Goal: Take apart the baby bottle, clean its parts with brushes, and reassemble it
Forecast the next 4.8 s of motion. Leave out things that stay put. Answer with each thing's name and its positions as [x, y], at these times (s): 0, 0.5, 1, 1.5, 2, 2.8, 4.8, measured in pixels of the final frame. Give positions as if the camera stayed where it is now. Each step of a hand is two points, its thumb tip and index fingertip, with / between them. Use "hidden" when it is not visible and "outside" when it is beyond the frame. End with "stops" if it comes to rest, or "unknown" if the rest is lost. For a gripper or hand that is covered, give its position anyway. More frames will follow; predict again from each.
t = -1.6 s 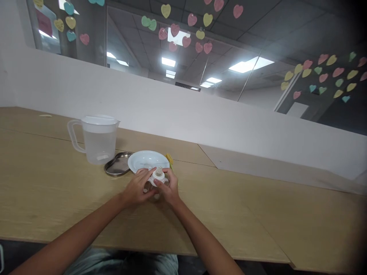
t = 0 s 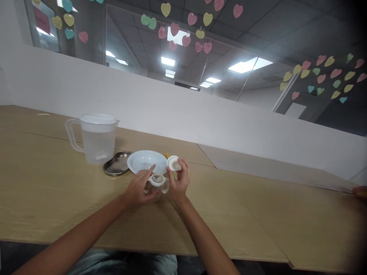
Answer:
white bottle collar ring: [173, 163] [181, 162] [180, 159] [168, 161] [176, 160] [170, 163] [156, 160]
clear silicone nipple: [177, 166] [185, 167] [182, 161] [173, 159] [183, 158] [175, 159] hidden
left hand: [157, 190]/[156, 165] [157, 189]/[156, 166] [157, 189]/[156, 166] [157, 189]/[157, 167] [157, 189]/[156, 168] [148, 175]/[151, 176] unknown
right hand: [170, 169]/[176, 159] [177, 167]/[188, 160] [176, 163]/[184, 156] [168, 162]/[169, 159] [178, 159]/[177, 162] [173, 162]/[170, 162] [154, 163]/[154, 157]

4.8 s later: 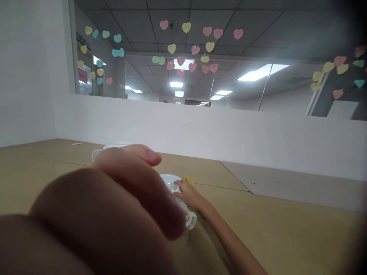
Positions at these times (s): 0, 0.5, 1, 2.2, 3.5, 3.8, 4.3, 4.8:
white bottle collar ring: [175, 188] [179, 184] [180, 183] [178, 180] [165, 191] stops
clear silicone nipple: hidden [181, 179] [182, 177] [179, 175] [170, 188] [170, 189] [171, 192] [173, 187]
right hand: [175, 192]/[173, 184] [176, 183]/[176, 185] [176, 181]/[179, 186] [174, 182]/[175, 182] [164, 193]/[165, 184] [166, 192]/[163, 186] [169, 193]/[169, 192] [172, 187]/[169, 185]

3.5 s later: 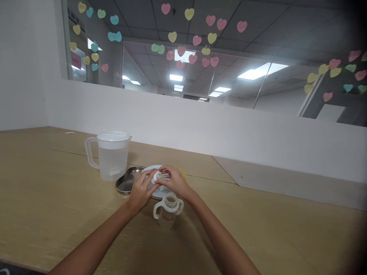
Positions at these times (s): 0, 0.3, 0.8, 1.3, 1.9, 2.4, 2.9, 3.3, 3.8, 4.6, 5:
white bottle collar ring: [157, 178] [156, 178] [157, 180] [157, 179] [156, 184] stops
translucent lidded pitcher: [113, 156] [113, 156] [113, 156] [113, 156] [113, 156] [113, 156] [113, 156] [119, 150] [137, 160] stops
left hand: [157, 182]/[158, 169] [157, 182]/[158, 169] [159, 184]/[160, 172] [159, 184]/[159, 171] [155, 183]/[156, 177] [122, 158]/[119, 151] [97, 158]/[98, 160] [100, 142]/[102, 141] [128, 139]/[129, 136] [131, 139]/[131, 136] [128, 139]/[128, 136]
right hand: [156, 180]/[157, 172] [158, 180]/[155, 174] [161, 181]/[161, 180] [164, 175]/[161, 174] [172, 185]/[168, 185] [171, 177]/[168, 179] [170, 166]/[173, 175] [172, 164]/[174, 173] [172, 166]/[171, 172] [171, 169]/[171, 176] [171, 169]/[171, 177]

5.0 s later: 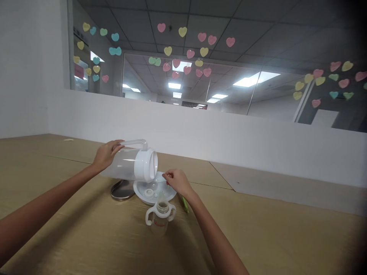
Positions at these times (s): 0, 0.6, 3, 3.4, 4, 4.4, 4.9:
thin weighted bottle straw: hidden hidden hidden [165, 189] [167, 186] [167, 184] [160, 172]
translucent lidded pitcher: [131, 164] [138, 174] [104, 166] stops
yellow sponge brush with green handle: [184, 202] [184, 202] [181, 193] [189, 187] [184, 181] [178, 183] [178, 182]
left hand: [122, 145]/[123, 142] [131, 146]/[133, 143] unknown
right hand: [164, 175]/[164, 182] [170, 177]/[167, 182] [185, 207]/[183, 197] [190, 196]/[188, 188] [189, 194]/[184, 189] [185, 195]/[180, 192] [183, 194]/[179, 191]

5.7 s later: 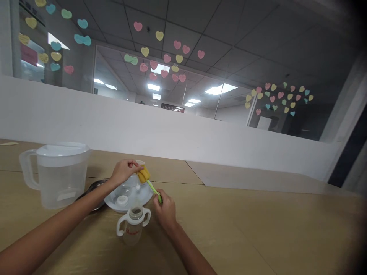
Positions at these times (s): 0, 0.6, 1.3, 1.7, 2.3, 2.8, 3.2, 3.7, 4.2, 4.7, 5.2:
clear dome bottle cap: [125, 192] [125, 192] [125, 192] [125, 192] [125, 173] [127, 173] [128, 174] [129, 181] [131, 183] [100, 177] [97, 190]
thin weighted bottle straw: [137, 168] [110, 168] [97, 190] hidden hidden hidden hidden [90, 196] stops
yellow sponge brush with green handle: [150, 184] [158, 179] [155, 182] [154, 183] [151, 183] [149, 185] [143, 189] [143, 191] [145, 191] [152, 184] [152, 185]
left hand: [143, 165]/[137, 168] [115, 168]/[108, 170] [105, 183]/[100, 185] [120, 179]/[124, 178] [126, 169]/[126, 163] unknown
right hand: [156, 195]/[152, 192] [163, 191]/[159, 190] [161, 193]/[157, 191] [160, 194]/[156, 192] [158, 195]/[155, 193] [157, 196]/[153, 193] [153, 200]/[149, 196] [153, 202]/[150, 195] [156, 201]/[151, 194] [161, 195]/[157, 190] [159, 195]/[157, 191]

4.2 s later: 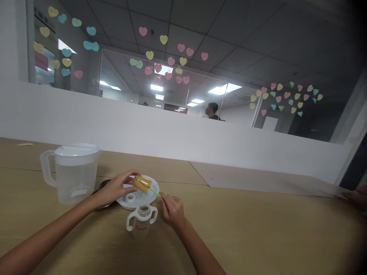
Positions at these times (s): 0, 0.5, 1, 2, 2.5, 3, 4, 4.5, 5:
clear dome bottle cap: [139, 182] [110, 176] [107, 188] stops
white bottle collar ring: [130, 198] [130, 198] [130, 198] [130, 198] [130, 198] [130, 198] [130, 198] [134, 185] [134, 182]
clear silicone nipple: hidden hidden hidden [143, 188] [126, 175] [105, 189] hidden hidden hidden
yellow sponge brush with green handle: [152, 190] [159, 183] [158, 184] [157, 185] [153, 187] [153, 188] [152, 189] [152, 189] [150, 194]
left hand: [138, 188]/[141, 176] [110, 178]/[108, 169] [108, 189]/[112, 180] [145, 191]/[146, 192] [123, 174]/[124, 172] [104, 186]/[108, 181] [128, 189]/[127, 191] [134, 184]/[133, 187] [131, 182]/[132, 179]
right hand: [162, 200]/[158, 193] [167, 195]/[163, 189] [165, 195]/[162, 190] [166, 195]/[163, 191] [162, 196]/[159, 192] [162, 196]/[159, 193] [161, 197]/[158, 194] [162, 196]/[159, 194] [158, 202]/[155, 196]

